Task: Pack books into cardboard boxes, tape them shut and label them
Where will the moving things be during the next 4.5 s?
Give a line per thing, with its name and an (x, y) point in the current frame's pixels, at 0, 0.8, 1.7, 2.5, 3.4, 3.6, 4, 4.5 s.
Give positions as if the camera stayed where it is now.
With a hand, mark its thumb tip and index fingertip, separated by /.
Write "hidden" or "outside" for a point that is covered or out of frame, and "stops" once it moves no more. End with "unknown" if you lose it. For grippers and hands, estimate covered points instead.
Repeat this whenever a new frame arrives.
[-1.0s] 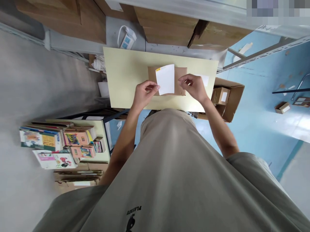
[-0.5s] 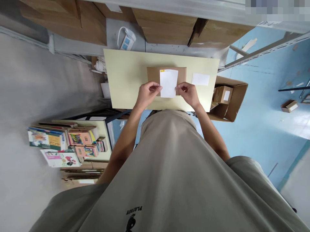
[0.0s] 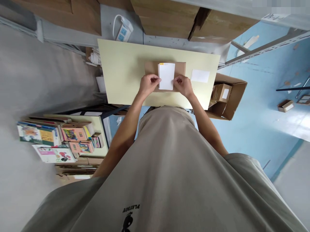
left hand: (160, 80)/(159, 80) (160, 79)/(159, 79) (160, 80)/(159, 81) (168, 80)/(168, 67) (164, 88)/(162, 74) (164, 88)/(162, 75) (165, 88)/(164, 74) (166, 86)/(168, 73)
right hand: (170, 79)/(174, 82) (170, 79)/(172, 82) (170, 82)/(172, 84) (168, 72)/(164, 70) (167, 87)/(164, 74) (173, 92)/(166, 82) (174, 92)/(168, 83) (173, 92)/(171, 84)

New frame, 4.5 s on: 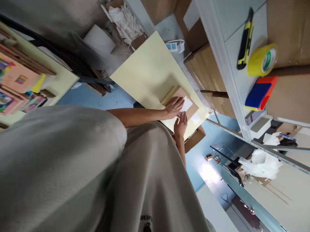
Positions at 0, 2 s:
white label with yellow corner: (186, 104) (200, 134)
small taped cardboard box: (184, 105) (193, 136)
left hand: (179, 112)/(184, 105) (188, 129)/(187, 121)
right hand: (179, 119)/(180, 112) (196, 148)/(190, 142)

